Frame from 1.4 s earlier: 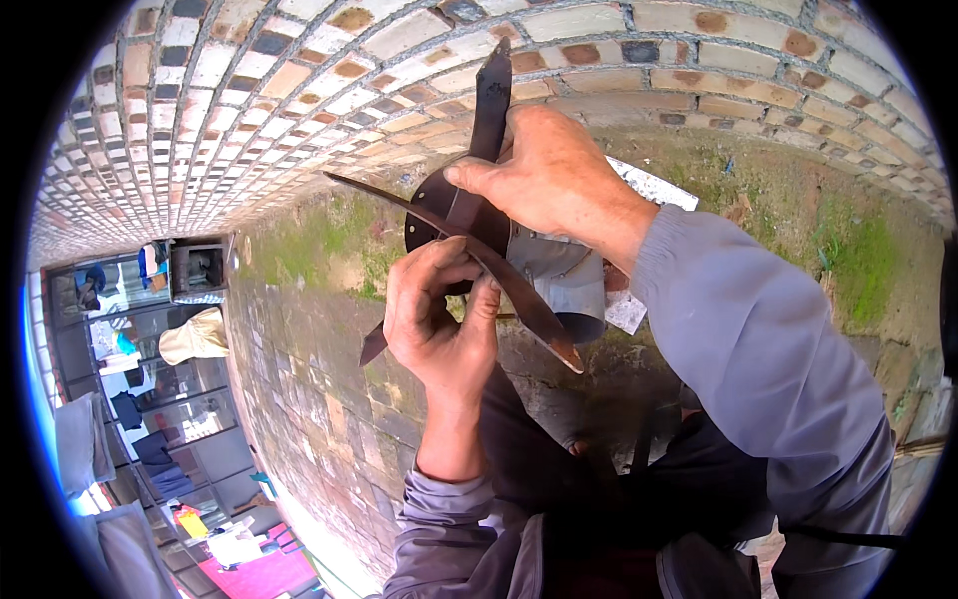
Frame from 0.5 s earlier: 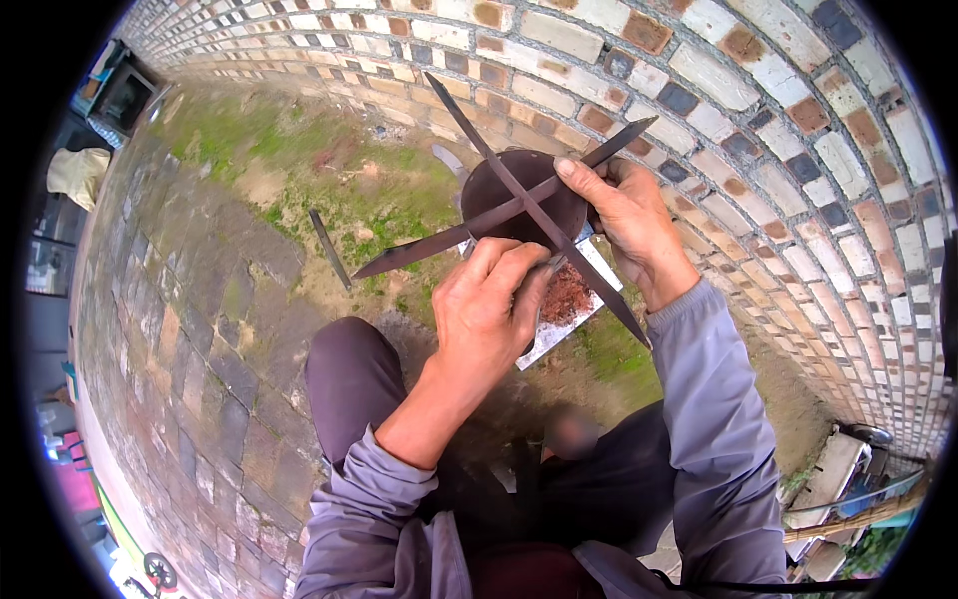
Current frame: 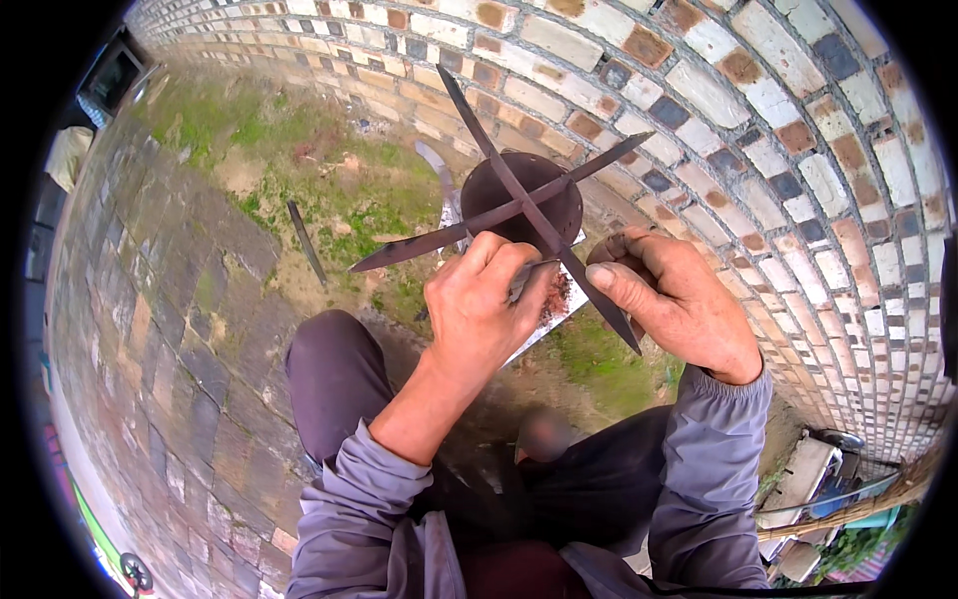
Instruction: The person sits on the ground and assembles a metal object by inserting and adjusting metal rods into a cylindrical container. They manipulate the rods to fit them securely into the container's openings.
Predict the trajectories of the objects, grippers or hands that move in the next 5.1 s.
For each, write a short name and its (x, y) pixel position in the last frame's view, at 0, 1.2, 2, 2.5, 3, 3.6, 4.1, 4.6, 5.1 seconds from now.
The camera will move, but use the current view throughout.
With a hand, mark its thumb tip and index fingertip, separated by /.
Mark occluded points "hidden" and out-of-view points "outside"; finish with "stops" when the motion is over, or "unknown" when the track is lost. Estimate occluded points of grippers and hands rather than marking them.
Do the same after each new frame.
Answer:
cylindrical metal stove with side pipe: (521, 222) (512, 216) (501, 215) (484, 212) (496, 212) (471, 218) stops
right hand: (594, 272)/(606, 264) (618, 296)/(614, 276) (629, 295)/(631, 279) (627, 297)/(627, 274) (594, 256)/(607, 220) (531, 208)/(539, 195) (529, 206)/(531, 195) (540, 215)/(547, 191) (610, 271)/(610, 247)

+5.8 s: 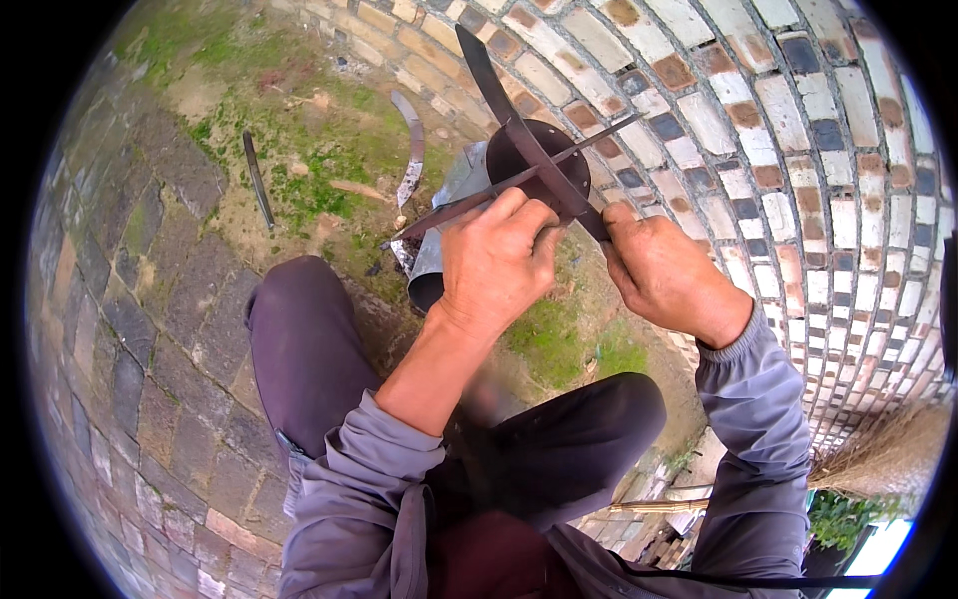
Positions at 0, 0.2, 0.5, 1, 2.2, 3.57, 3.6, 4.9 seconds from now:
cylindrical metal stove with side pipe: (488, 177) (480, 174) (475, 168) (476, 165) (475, 178) (472, 188) (473, 188) (495, 195)
cross of interlocked rusty metal strips: (543, 165) (536, 162) (528, 157) (530, 154) (544, 163) (554, 162) (554, 162) (565, 198)
left hand: (551, 231)/(549, 223) (552, 224)/(540, 221) (546, 212)/(529, 214) (548, 211)/(530, 214) (558, 216)/(540, 224) (566, 230)/(549, 221) (566, 230)/(550, 221) (570, 259)/(561, 247)
right hand: (615, 253)/(618, 232) (605, 246)/(610, 228) (598, 239)/(602, 216) (604, 240)/(602, 216) (614, 251)/(618, 227) (606, 238)/(616, 226) (606, 238)/(616, 225) (551, 173)/(564, 139)

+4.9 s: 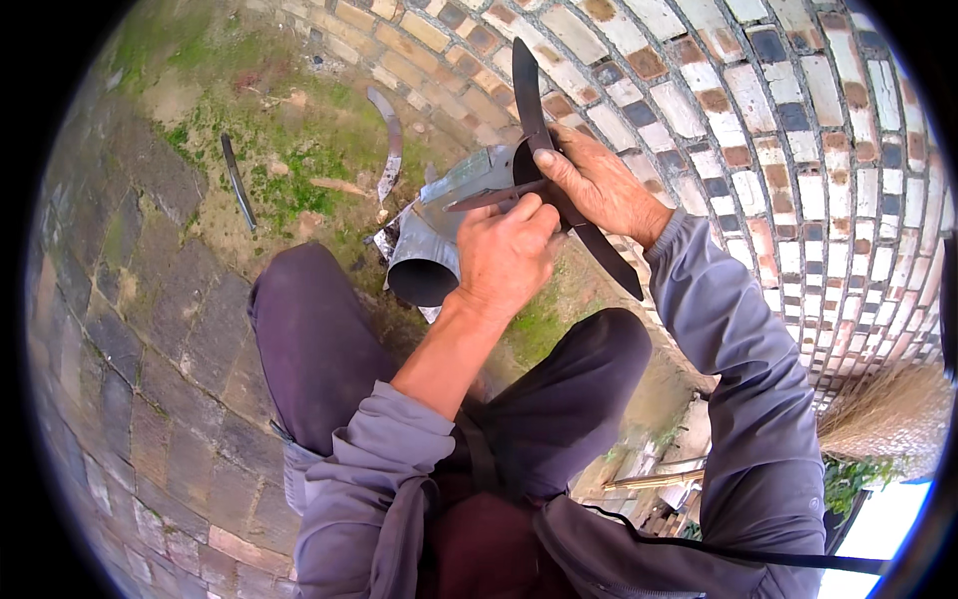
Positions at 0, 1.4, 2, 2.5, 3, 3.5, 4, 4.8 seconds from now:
cylindrical metal stove with side pipe: (482, 183) (478, 182) (466, 175) (444, 182) (446, 180) (495, 190) (485, 174) (479, 204)
cross of interlocked rusty metal strips: (549, 183) (467, 149) (463, 147) (416, 137) (414, 135) (536, 169) (511, 168) (520, 166)
left hand: (556, 241)/(549, 229) (470, 210)/(462, 198) (460, 210)/(460, 198) (412, 198)/(413, 190) (422, 204)/(415, 190) (490, 231)/(501, 214) (497, 236)/(513, 213) (435, 185)/(424, 172)
right hand: (538, 159)/(546, 128) (515, 176)/(504, 179) (514, 198)/(507, 184) (504, 208)/(508, 188) (509, 212)/(516, 185) (571, 165)/(570, 155) (523, 185)/(528, 169) (539, 225)/(558, 163)

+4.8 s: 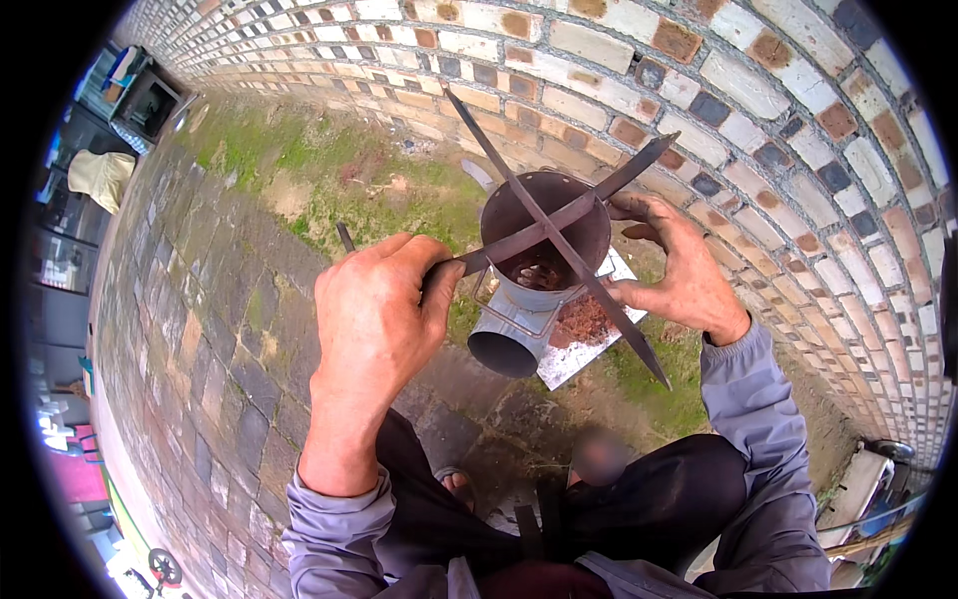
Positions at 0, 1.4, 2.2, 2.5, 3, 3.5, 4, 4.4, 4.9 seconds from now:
cylindrical metal stove with side pipe: (536, 273) (524, 273) (529, 280) (535, 282) (538, 279) (534, 265) (539, 263) (549, 253) (534, 239)
cross of interlocked rusty metal strips: (548, 226) (534, 232) (542, 238) (547, 236) (545, 237) (527, 231) (514, 232) (543, 233) (550, 227)
left hand: (453, 269)/(438, 258) (461, 281)/(446, 268) (503, 235)/(524, 213) (507, 231)/(528, 210) (519, 241)/(546, 217) (525, 314)/(531, 287) (519, 309)/(531, 288) (547, 304)/(558, 285) (548, 316)/(551, 298)
right hand: (609, 285)/(621, 204) (563, 301)/(577, 200) (567, 299)/(582, 204) (571, 299)/(584, 204) (567, 298)/(580, 207) (560, 295)/(570, 205) (558, 295)/(569, 203) (610, 288)/(625, 214) (625, 351)/(633, 302)

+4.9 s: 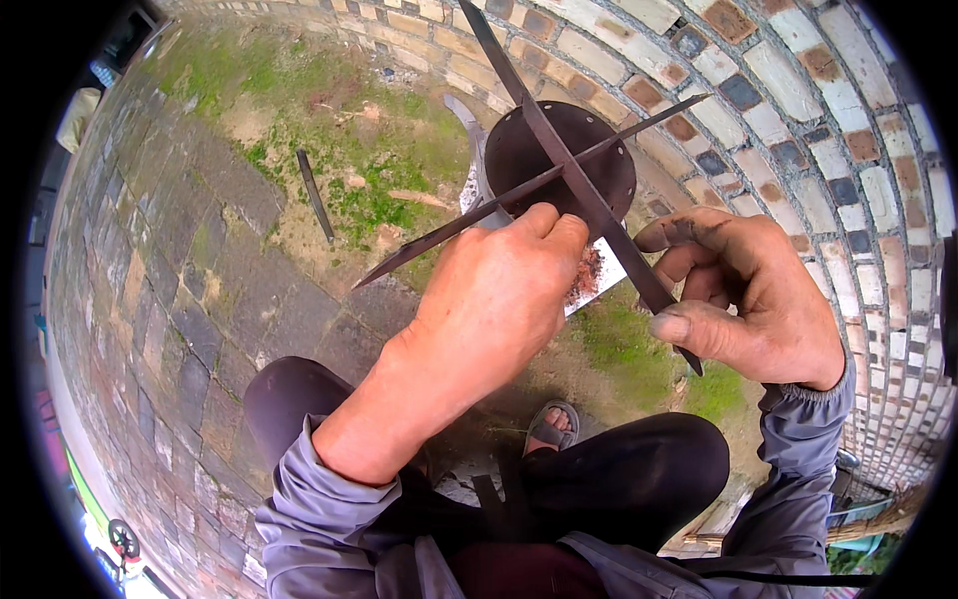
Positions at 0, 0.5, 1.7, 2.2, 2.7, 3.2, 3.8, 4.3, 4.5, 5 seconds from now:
cylindrical metal stove with side pipe: (546, 177) (515, 181) (519, 187) (507, 184) (484, 181) (487, 182) (483, 192) (495, 203) (502, 207) (519, 212)
cross of interlocked rusty metal strips: (567, 166) (567, 159) (583, 160) (573, 156) (547, 148) (552, 154) (569, 163) (559, 163) (569, 167) (587, 180)
left hand: (550, 268)/(558, 247) (551, 261)/(570, 240) (580, 265)/(578, 247) (572, 262)/(567, 243) (555, 264)/(544, 239) (545, 255)/(551, 238) (557, 289)/(567, 254) (562, 54)/(535, 42) (583, 68)/(532, 60) (596, 82)/(538, 80)
right hand: (655, 320)/(659, 265) (682, 314)/(655, 240) (641, 266)/(667, 278) (640, 262)/(660, 251) (607, 259)/(622, 269) (606, 263)/(623, 245) (624, 265)/(640, 247) (619, 268)/(634, 254) (623, 270)/(636, 253) (637, 280)/(648, 262)

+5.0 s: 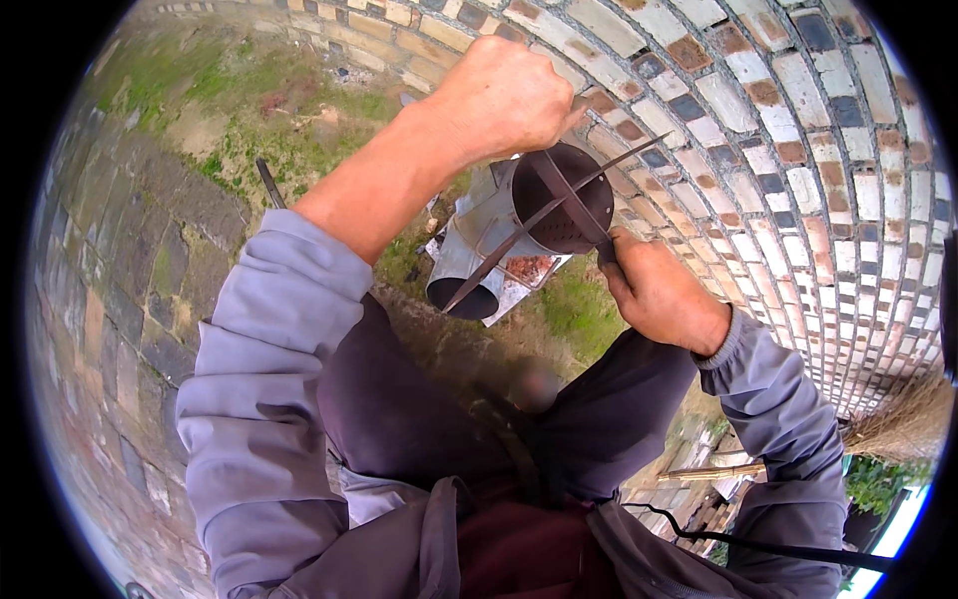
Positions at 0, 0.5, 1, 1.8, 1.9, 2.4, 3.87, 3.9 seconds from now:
cylindrical metal stove with side pipe: (512, 222) (525, 225) (514, 219) (528, 224) (523, 225) (516, 214) (512, 204) (509, 201)
cross of interlocked rusty metal strips: (567, 195) (580, 205) (553, 198) (576, 207) (569, 206) (566, 192) (542, 186) (539, 183)
left hand: (578, 114)/(526, 107) (597, 125)/(548, 116) (565, 110)/(515, 110) (588, 126)/(541, 125) (579, 125)/(536, 123) (411, 209)/(408, 189) (533, 267)/(483, 172) (532, 264)/(483, 173)
right hand: (608, 269)/(614, 254) (616, 280)/(624, 260) (603, 275)/(606, 254) (609, 280)/(617, 263) (604, 277)/(613, 260) (605, 269)/(611, 249) (583, 298)/(578, 261) (580, 296)/(573, 260)

